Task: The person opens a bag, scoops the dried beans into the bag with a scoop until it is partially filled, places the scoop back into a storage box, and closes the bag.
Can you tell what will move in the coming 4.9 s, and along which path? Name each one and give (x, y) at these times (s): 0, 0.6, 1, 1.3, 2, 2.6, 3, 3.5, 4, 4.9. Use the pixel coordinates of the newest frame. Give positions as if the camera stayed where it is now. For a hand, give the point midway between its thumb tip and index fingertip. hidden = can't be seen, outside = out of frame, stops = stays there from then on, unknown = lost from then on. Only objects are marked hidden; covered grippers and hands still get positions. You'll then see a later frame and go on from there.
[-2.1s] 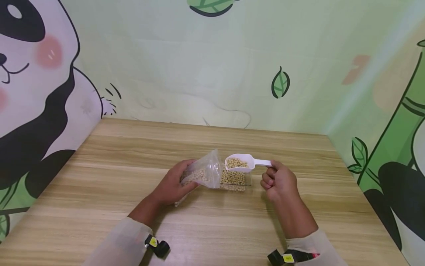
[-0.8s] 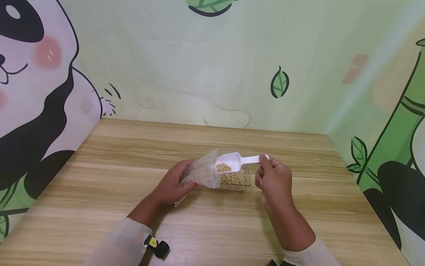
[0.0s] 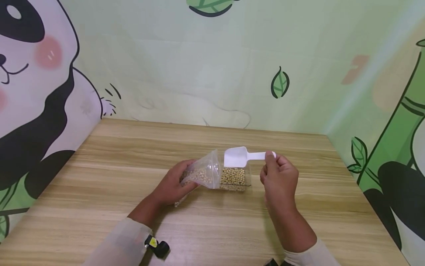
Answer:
white plastic scoop: (244, 157) (249, 161) (245, 162) (240, 165) (246, 169) (246, 168) (243, 170) (240, 171) (243, 170) (247, 165)
right hand: (260, 156) (251, 158) (244, 163) (239, 170) (250, 165) (255, 164) (253, 164) (250, 165) (256, 163) (264, 161)

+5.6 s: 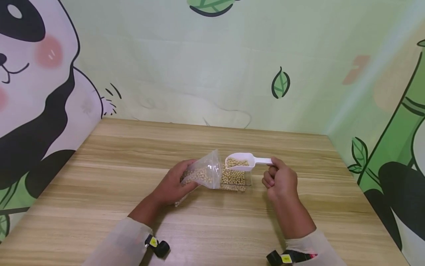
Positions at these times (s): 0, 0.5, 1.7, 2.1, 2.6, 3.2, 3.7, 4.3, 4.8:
white plastic scoop: (247, 161) (240, 162) (247, 156) (251, 159) (247, 164) (245, 168) stops
right hand: (264, 158) (258, 157) (263, 156) (258, 158) (244, 166) (246, 164) (254, 162) (252, 164) (259, 164)

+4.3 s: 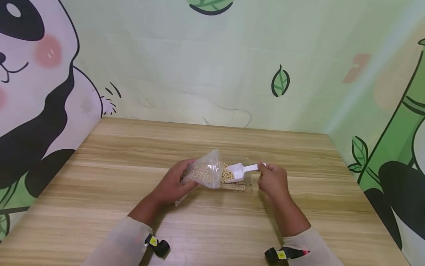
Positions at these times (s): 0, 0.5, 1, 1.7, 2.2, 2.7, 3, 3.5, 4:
white plastic scoop: (242, 171) (243, 169) (244, 167) (247, 162) (244, 160) (238, 161) (239, 160) (241, 158) (246, 156)
right hand: (252, 164) (259, 164) (259, 162) (264, 159) (262, 157) (256, 157) (256, 157) (258, 156) (262, 155)

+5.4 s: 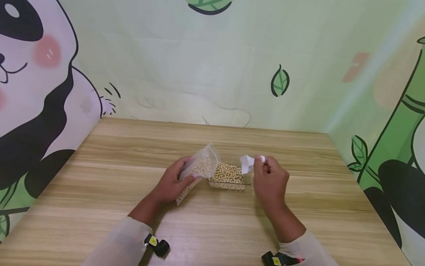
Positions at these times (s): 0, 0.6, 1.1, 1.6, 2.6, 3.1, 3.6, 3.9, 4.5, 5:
white plastic scoop: (250, 162) (246, 166) (246, 167) (245, 168) (243, 166) (248, 161) (243, 156) (235, 156) (234, 152) (251, 146)
right hand: (251, 159) (249, 163) (254, 161) (254, 163) (258, 161) (264, 157) (261, 153) (253, 155) (251, 155) (263, 149)

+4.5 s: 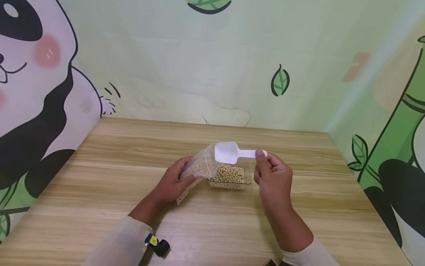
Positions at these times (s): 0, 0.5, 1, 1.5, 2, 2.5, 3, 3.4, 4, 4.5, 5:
clear zip bag of beans: (197, 170) (196, 170) (190, 168) (193, 168) (198, 172) (202, 173) (203, 177) (207, 182) (207, 186) stops
white plastic scoop: (234, 153) (251, 147) (253, 161) (250, 171) (252, 172) (261, 175) stops
left hand: (196, 164) (193, 162) (189, 158) (189, 159) (193, 163) (196, 163) (198, 167) (202, 171) (186, 164) stops
right hand: (251, 154) (263, 149) (261, 157) (258, 164) (254, 163) (235, 159) (220, 165) (223, 166) (226, 168) stops

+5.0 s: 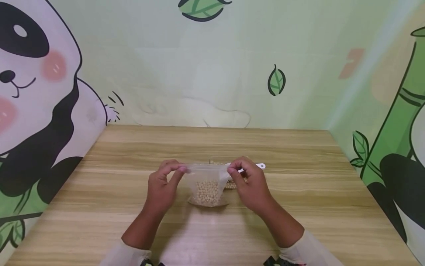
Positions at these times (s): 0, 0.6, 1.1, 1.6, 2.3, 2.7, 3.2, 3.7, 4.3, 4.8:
clear zip bag of beans: (207, 185) (207, 185) (207, 186) (208, 186) (208, 186) (208, 185) (207, 185) (206, 186) (189, 178) (190, 178)
left hand: (186, 166) (187, 166) (195, 167) (197, 166) (204, 166) (205, 166) (205, 168) (207, 178) (185, 166) (174, 161)
right hand: (225, 168) (225, 167) (218, 168) (219, 169) (214, 167) (212, 167) (213, 169) (210, 176) (200, 170) (211, 167)

